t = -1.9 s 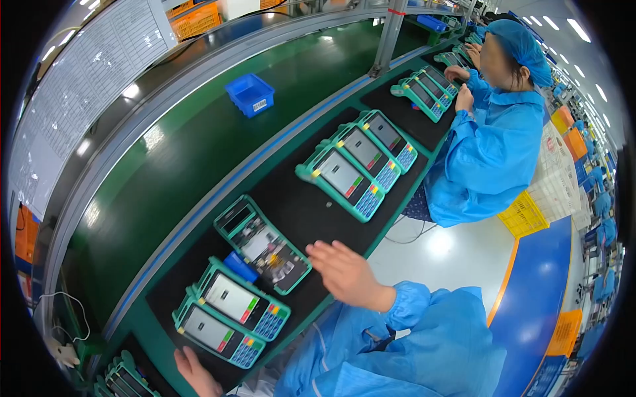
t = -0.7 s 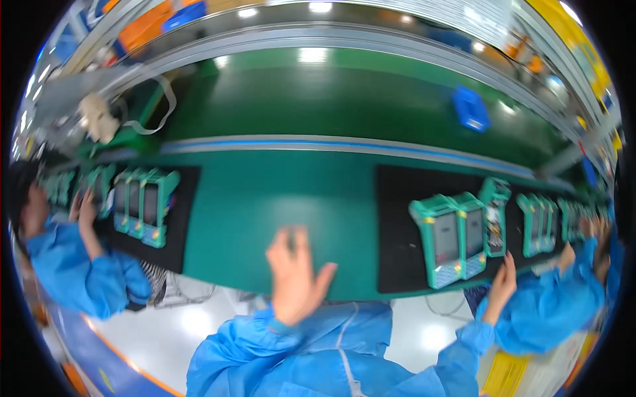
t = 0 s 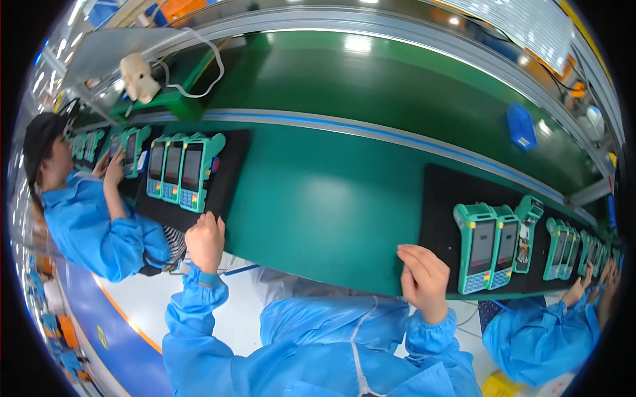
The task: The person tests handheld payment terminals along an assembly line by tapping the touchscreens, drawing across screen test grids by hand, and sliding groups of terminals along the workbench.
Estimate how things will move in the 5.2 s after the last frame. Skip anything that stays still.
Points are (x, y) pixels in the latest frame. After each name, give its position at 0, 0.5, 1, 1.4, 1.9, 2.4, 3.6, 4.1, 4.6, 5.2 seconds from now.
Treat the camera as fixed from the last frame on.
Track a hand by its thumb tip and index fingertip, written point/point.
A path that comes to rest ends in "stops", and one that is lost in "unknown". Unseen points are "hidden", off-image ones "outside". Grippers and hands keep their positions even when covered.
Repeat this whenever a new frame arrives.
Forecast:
black mat with three green terminals: (181, 173) (314, 206) (332, 204) (332, 204) (332, 204) (332, 204) (334, 221) stops
left hand: (219, 219)/(212, 225) (393, 271)/(384, 270) (394, 306)/(400, 291) (328, 249)/(337, 231) (307, 242)/(315, 224) (256, 203)/(264, 184) (322, 269)/(331, 257) (290, 252)/(293, 238) (316, 237)/(320, 219) (319, 214)/(327, 196)
right hand: (409, 265)/(404, 254) (423, 255)/(423, 240) (420, 261)/(415, 248) (392, 255)/(389, 235) (394, 258)/(389, 239) (396, 242)/(412, 209) (396, 270)/(393, 255) (355, 263)/(347, 246) (396, 238)/(389, 218) (414, 225)/(407, 209)

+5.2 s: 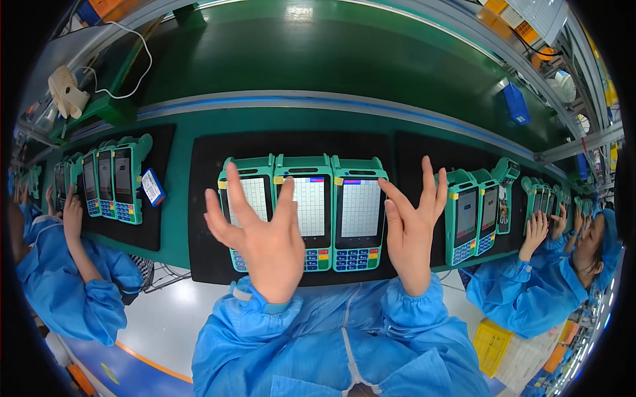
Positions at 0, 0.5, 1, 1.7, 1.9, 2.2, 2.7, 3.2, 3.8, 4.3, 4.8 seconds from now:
left hand: (284, 210)/(290, 188) (277, 247)/(283, 229) (283, 258)/(297, 242) (307, 208)/(317, 188) (305, 251)/(310, 232) (302, 227)/(312, 206) (298, 255)/(304, 236) (293, 250)/(300, 231) (283, 216)/(292, 195) (282, 242)/(290, 224) (275, 235)/(284, 216)
right hand: (391, 203)/(381, 187) (384, 244)/(374, 225) (371, 255)/(362, 238) (356, 208)/(344, 187) (356, 249)/(343, 231) (363, 217)/(352, 201) (366, 249)/(355, 234) (369, 239)/(357, 224) (377, 214)/(366, 198) (384, 236)/(374, 220) (393, 228)/(384, 214)

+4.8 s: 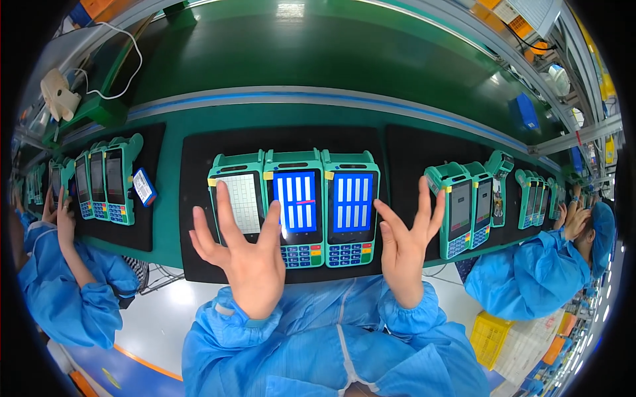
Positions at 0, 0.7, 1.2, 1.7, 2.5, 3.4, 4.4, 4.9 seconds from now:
left hand: (267, 232)/(276, 213) (203, 232)/(207, 242) (214, 234)/(216, 232) (221, 236)/(220, 230) (221, 235)/(222, 231) (217, 235)/(220, 230) (178, 230)/(172, 222) (182, 206)/(163, 212)
right hand: (385, 222)/(376, 208) (247, 200)/(234, 184) (290, 244)/(272, 229) (261, 248)/(242, 236) (272, 253)/(251, 238) (277, 202)/(260, 188) (293, 257)/(287, 227) (371, 249)/(373, 224)

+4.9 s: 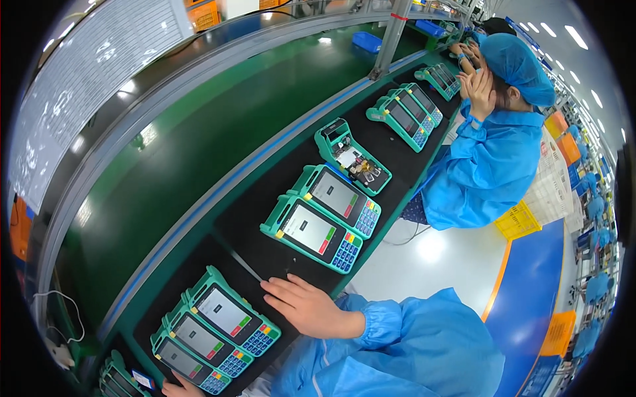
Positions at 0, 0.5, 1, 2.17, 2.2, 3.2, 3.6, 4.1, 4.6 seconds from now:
black mat with three green terminals: (204, 342) (204, 342) (204, 342) (204, 342) (204, 342) (206, 336) (215, 324) (223, 308) (187, 307)
left hand: (172, 368)/(168, 379) (160, 369)/(157, 369) (161, 374)/(158, 368) (162, 369)/(158, 365) (161, 369)/(158, 365) (159, 363)/(158, 361) (162, 358)/(165, 354) (176, 358)/(165, 342) unknown
right hand: (287, 311)/(269, 297) (281, 313)/(261, 297) (280, 318)/(263, 302) (283, 316)/(264, 299) (283, 317)/(264, 299) (287, 314)/(270, 299) (285, 306)/(274, 295) (299, 289)/(287, 280) (276, 339)/(271, 321)

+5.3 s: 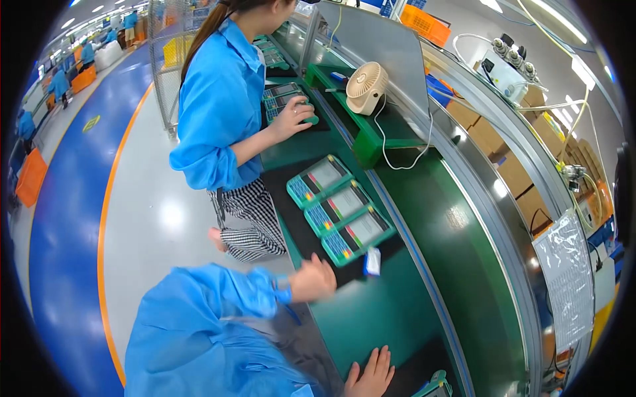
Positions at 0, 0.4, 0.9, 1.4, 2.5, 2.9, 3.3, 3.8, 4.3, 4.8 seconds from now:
black mat with three green terminals and a blue tag: (339, 210) (354, 248) (355, 250) (350, 238) (350, 235) (350, 238) (354, 230) (342, 231) (346, 227) (346, 227)
left hand: (319, 272)/(323, 258) (319, 311)/(326, 293) (324, 183)/(334, 181) (322, 190)/(332, 194) (331, 241)/(343, 238) (319, 213)/(329, 211) (355, 204)/(372, 198) (361, 215)/(367, 215) (310, 189)/(320, 180) (307, 211)/(319, 208)
right hand: (352, 358)/(375, 343) (351, 307)/(383, 307) (396, 291)/(394, 286) (385, 276)/(391, 270) (359, 277)/(385, 274) (358, 279)/(385, 275) (349, 281)/(379, 280) (353, 283)/(373, 277) (343, 284)/(352, 272) (327, 254)/(338, 242)

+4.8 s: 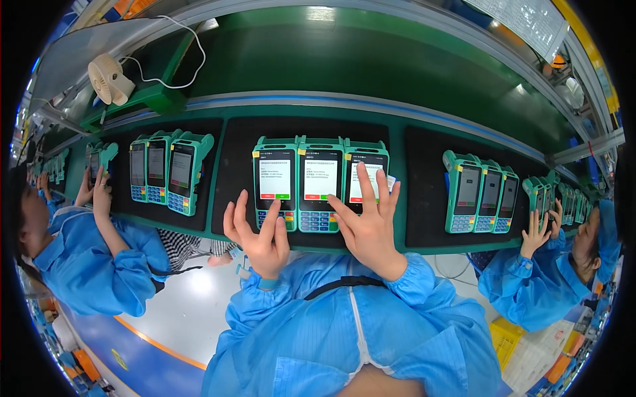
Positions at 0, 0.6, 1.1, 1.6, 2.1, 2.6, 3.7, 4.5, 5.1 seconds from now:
left hand: (275, 220)/(277, 204) (281, 213)/(282, 198) (334, 181)/(340, 164) (302, 176)/(306, 159) (297, 217)/(303, 201) (319, 220)/(333, 204) (315, 197)/(328, 178) (308, 181)/(321, 159) (304, 198)/(317, 179)
right hand: (338, 218)/(331, 201) (353, 218)/(344, 202) (365, 177)/(356, 162) (386, 179)/(379, 164) (386, 221)/(377, 205) (358, 218)/(348, 203) (368, 187)/(359, 176) (376, 176)/(367, 164) (381, 195)/(370, 184)

